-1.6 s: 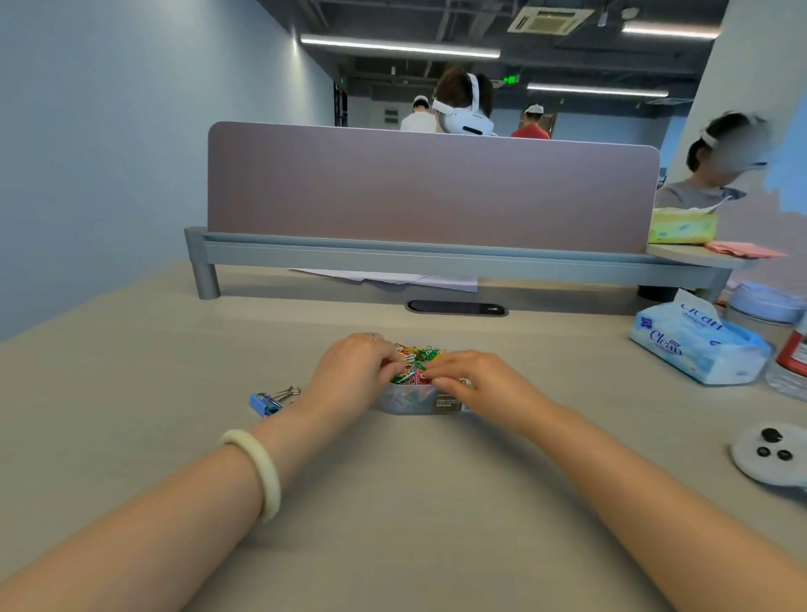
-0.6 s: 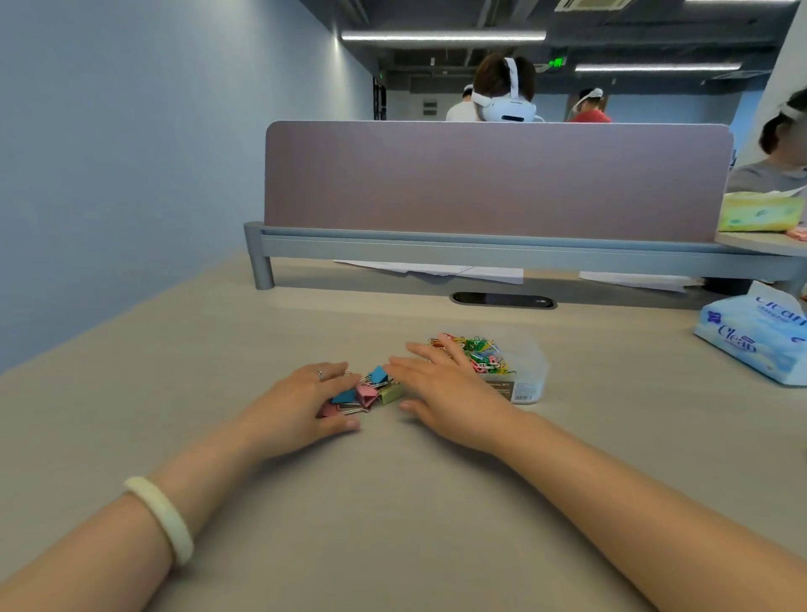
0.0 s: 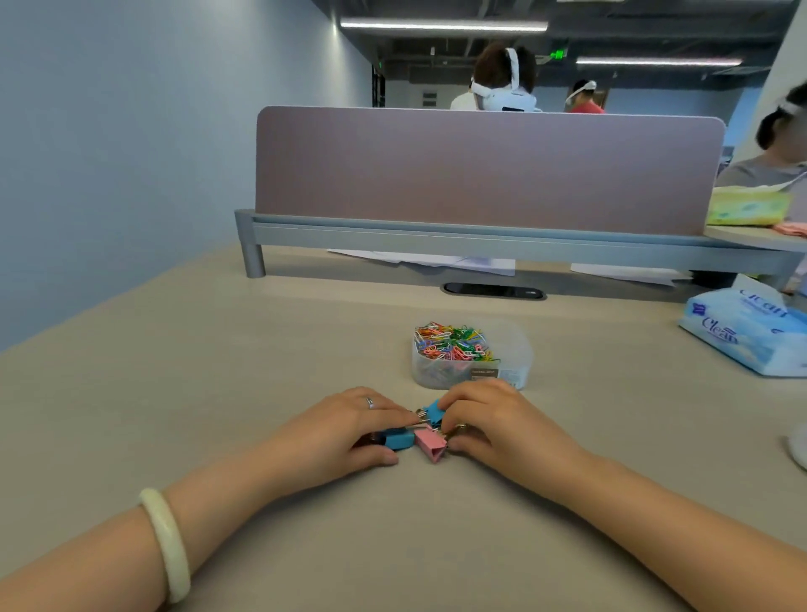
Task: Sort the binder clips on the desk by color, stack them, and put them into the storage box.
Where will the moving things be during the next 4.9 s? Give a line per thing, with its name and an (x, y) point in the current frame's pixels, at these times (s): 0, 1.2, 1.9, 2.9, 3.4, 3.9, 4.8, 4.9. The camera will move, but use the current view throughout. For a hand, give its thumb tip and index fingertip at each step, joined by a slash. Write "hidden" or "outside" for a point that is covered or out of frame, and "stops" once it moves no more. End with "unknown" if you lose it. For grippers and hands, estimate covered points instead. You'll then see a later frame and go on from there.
teal binder clip: (398, 439) (415, 404) (449, 440) hidden hidden (452, 422) hidden hidden
teal binder clip: (434, 413) hidden (477, 412) (517, 416) (515, 411) (496, 434) (443, 444) (443, 442)
pink binder clip: (431, 444) (463, 456) (462, 457) (449, 445) (444, 431) (443, 433) (446, 428) (445, 427)
yellow binder clip: hidden hidden (488, 431) (521, 450) stops
left hand: (403, 455)/(424, 419) (411, 402)/(412, 415) (479, 399)/(461, 428) (468, 419)/(470, 412) (461, 411)/(464, 390) (452, 393)/(464, 383) (460, 407)/(464, 394) (460, 407)/(464, 399)
right hand: (444, 441)/(444, 437) (461, 443)/(452, 422) (481, 441)/(489, 419) (508, 421)/(508, 401) (509, 404)/(507, 401) (494, 429)/(498, 425) (445, 438)/(453, 428) (445, 439)/(464, 430)

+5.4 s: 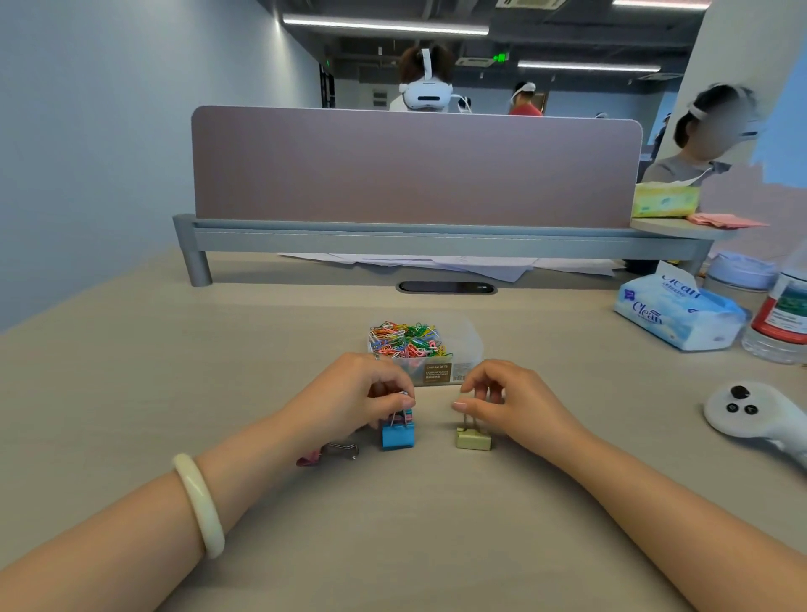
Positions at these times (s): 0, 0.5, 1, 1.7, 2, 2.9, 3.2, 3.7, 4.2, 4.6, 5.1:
teal binder clip: (397, 434) (442, 321) (451, 337) (453, 346) stops
pink binder clip: (310, 458) (310, 458) (310, 458) (311, 451) (330, 440) (401, 437) (411, 442) (424, 439) stops
yellow binder clip: (473, 438) (473, 438) (473, 438) (467, 438) (460, 441) (450, 427) (439, 427) (436, 427) (429, 424) stops
dark blue binder clip: hidden (358, 417) (358, 417) (358, 417) (358, 417) (358, 417) (357, 414) (357, 411) (356, 407) (359, 411) (410, 389)
left hand: (414, 399)/(416, 405) (443, 287)/(443, 293) (464, 314)/(461, 315) (345, 451)/(342, 416) (348, 461)/(346, 433) (421, 423)/(414, 428) (429, 438)/(425, 427) (425, 424)/(427, 416) (380, 418)/(378, 398) (378, 425)/(380, 408) (422, 384)/(425, 367)
right hand: (451, 404)/(464, 393) (459, 378)/(484, 331) (460, 383)/(463, 340) (447, 424)/(449, 398) (438, 431)/(444, 410) (448, 405)/(449, 389) (433, 407)/(430, 385) (442, 429)/(438, 420) (457, 413)/(450, 409) (453, 418)/(446, 415) (453, 425)/(445, 415)

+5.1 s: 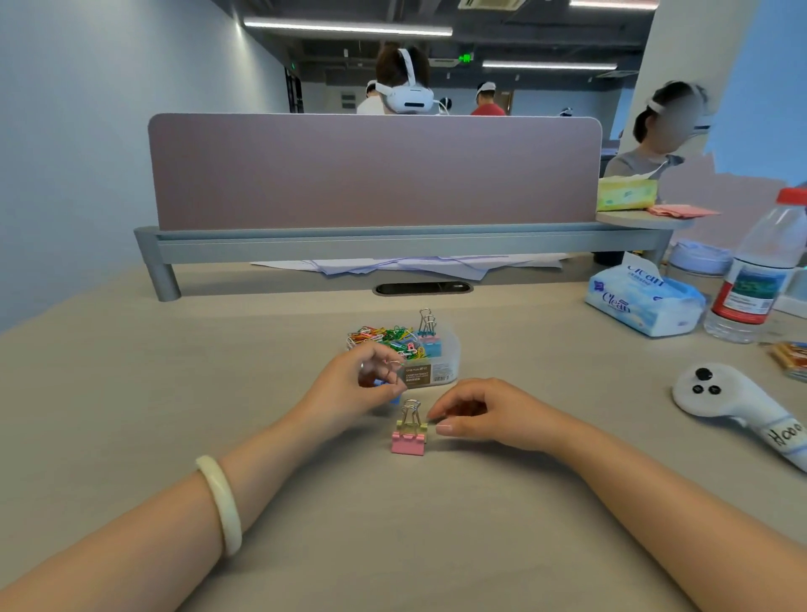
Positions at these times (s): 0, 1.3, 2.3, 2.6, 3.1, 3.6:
pink binder clip: (407, 443) (407, 443) (406, 443) (407, 439) (422, 375) (441, 358)
yellow binder clip: (411, 427) (411, 427) (416, 430) (413, 424) (420, 362) hidden
dark blue binder clip: (390, 394) (423, 395) (423, 413) (422, 418) hidden hidden
left hand: (402, 388)/(404, 371) (405, 382)/(406, 378) (426, 423)/(433, 397) (423, 409)/(424, 405) (421, 340)/(422, 341) (451, 329)/(444, 332)
right hand: (434, 427)/(426, 417) (427, 383)/(416, 389) (412, 454)/(419, 390) (417, 448)/(422, 388) (447, 394)/(452, 345) (446, 395)/(446, 352)

